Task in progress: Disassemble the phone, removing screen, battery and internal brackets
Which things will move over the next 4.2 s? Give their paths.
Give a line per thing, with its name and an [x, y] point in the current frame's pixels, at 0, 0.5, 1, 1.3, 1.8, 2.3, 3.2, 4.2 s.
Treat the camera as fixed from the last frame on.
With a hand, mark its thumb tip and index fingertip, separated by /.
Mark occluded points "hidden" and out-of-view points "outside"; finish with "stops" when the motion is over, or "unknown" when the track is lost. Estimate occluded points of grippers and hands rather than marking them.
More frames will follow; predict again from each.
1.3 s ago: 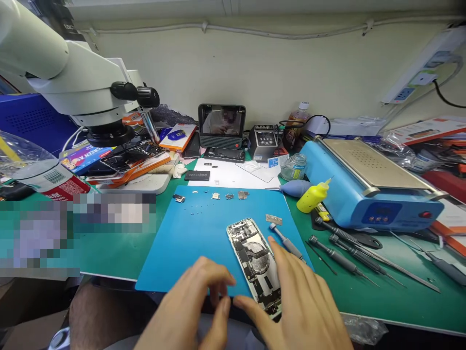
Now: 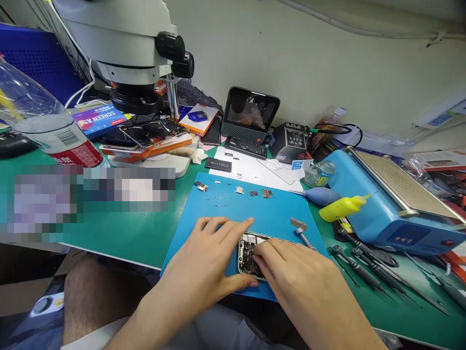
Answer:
left hand: [252, 279]/[253, 220] [252, 279]/[254, 220] [247, 268]/[254, 222] [246, 267]/[255, 222] [240, 263]/[254, 221] [239, 264]/[255, 223] [252, 281]/[255, 226] [259, 254]/[257, 246]
right hand: [271, 251]/[261, 263] [279, 263]/[258, 263] [272, 265]/[252, 265] [272, 265]/[253, 267] [271, 264]/[255, 272] unknown

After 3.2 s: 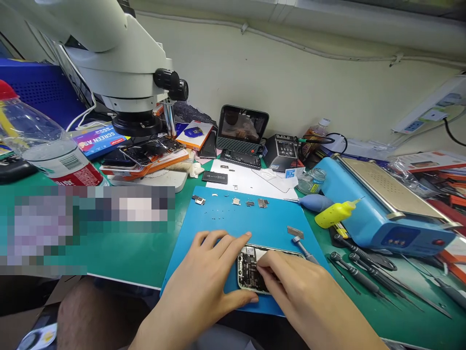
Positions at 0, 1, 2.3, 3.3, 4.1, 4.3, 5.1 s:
left hand: [253, 295]/[252, 237] [257, 265]/[255, 257] [252, 251]/[252, 260] [252, 250]/[250, 260] [251, 251]/[253, 258] [246, 239]/[253, 242] [238, 235]/[247, 230]
right hand: [272, 262]/[265, 281] [275, 266]/[260, 263] [267, 274]/[254, 275] [265, 272]/[252, 277] [263, 263]/[254, 256] [267, 264]/[255, 257] [258, 266]/[251, 258]

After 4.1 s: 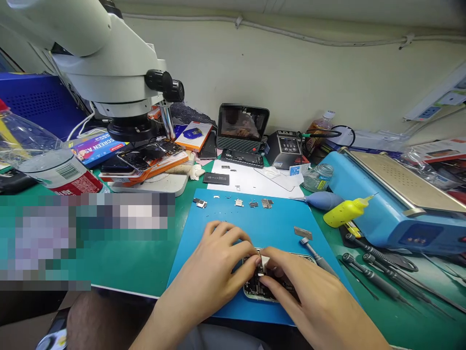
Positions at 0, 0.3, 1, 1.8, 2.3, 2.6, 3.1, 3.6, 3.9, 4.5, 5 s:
small black phone component: hidden hidden hidden hidden hidden hidden hidden hidden [257, 265] [272, 188] [247, 176]
left hand: [256, 256]/[259, 263] [250, 244]/[258, 245] [241, 239]/[251, 233] [242, 239]/[251, 231] [238, 239]/[252, 232] [238, 242]/[252, 232] [237, 245]/[255, 237] [239, 241]/[252, 231] stops
right hand: [268, 269]/[259, 261] [273, 270]/[260, 262] [264, 272]/[256, 263] [266, 272]/[259, 265] [269, 260]/[258, 260] [266, 247]/[254, 254] [265, 246]/[254, 254] [258, 269]/[254, 257] [268, 267]/[258, 266] [274, 182]/[273, 186] [245, 169]/[249, 167]

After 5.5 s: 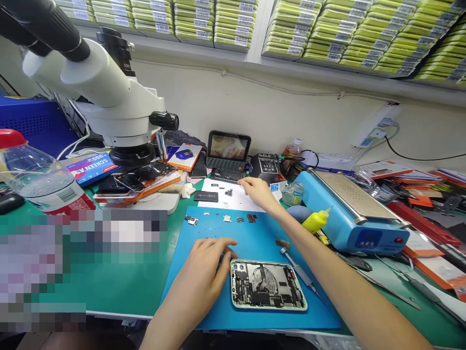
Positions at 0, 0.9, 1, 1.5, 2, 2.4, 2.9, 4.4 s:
opened phone chassis: [267, 286] [270, 285] [271, 281] [280, 292] [264, 294] [257, 292] stops
left hand: [226, 250]/[239, 246] [217, 249]/[230, 247] [219, 254]/[234, 253] [281, 327]/[269, 285] [249, 335]/[258, 296] [244, 336]/[245, 285] [247, 333]/[245, 290] [260, 331]/[243, 277]
right hand: [234, 185]/[237, 180] [269, 297]/[273, 259] [268, 290]/[276, 257] [310, 287]/[290, 265] [309, 310]/[290, 296] [300, 320]/[283, 297] [291, 321]/[276, 294] [309, 271]/[303, 261]

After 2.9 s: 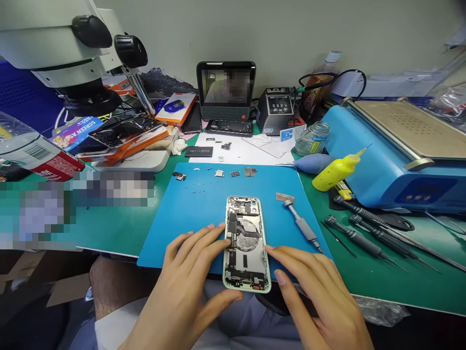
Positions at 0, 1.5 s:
left hand: [231, 277]/[230, 241] [245, 278]/[227, 229]
right hand: [280, 274]/[266, 248] [314, 228]/[310, 216]

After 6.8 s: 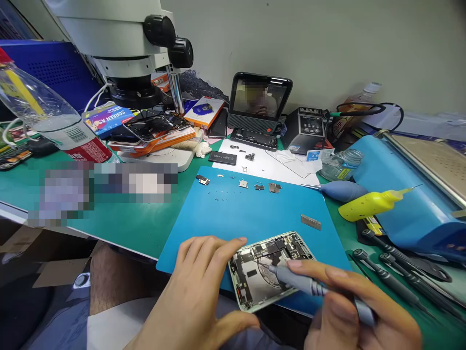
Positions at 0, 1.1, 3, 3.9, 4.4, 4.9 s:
opened phone chassis: [273, 269] [272, 272] [286, 276] [281, 268] [274, 256] [274, 254]
gray precision screwdriver: [313, 286] [286, 253] [329, 274] [309, 277] [276, 283] [270, 277]
left hand: [253, 309]/[244, 240] [240, 268]/[242, 250] [237, 192]/[239, 199] [261, 307]/[237, 258] [268, 306]/[231, 246] [273, 316]/[229, 246]
right hand: [331, 277]/[323, 267] [302, 240]/[290, 229] [358, 270]/[337, 253] [304, 270]/[314, 252] [275, 280]/[265, 275] [273, 280]/[266, 276]

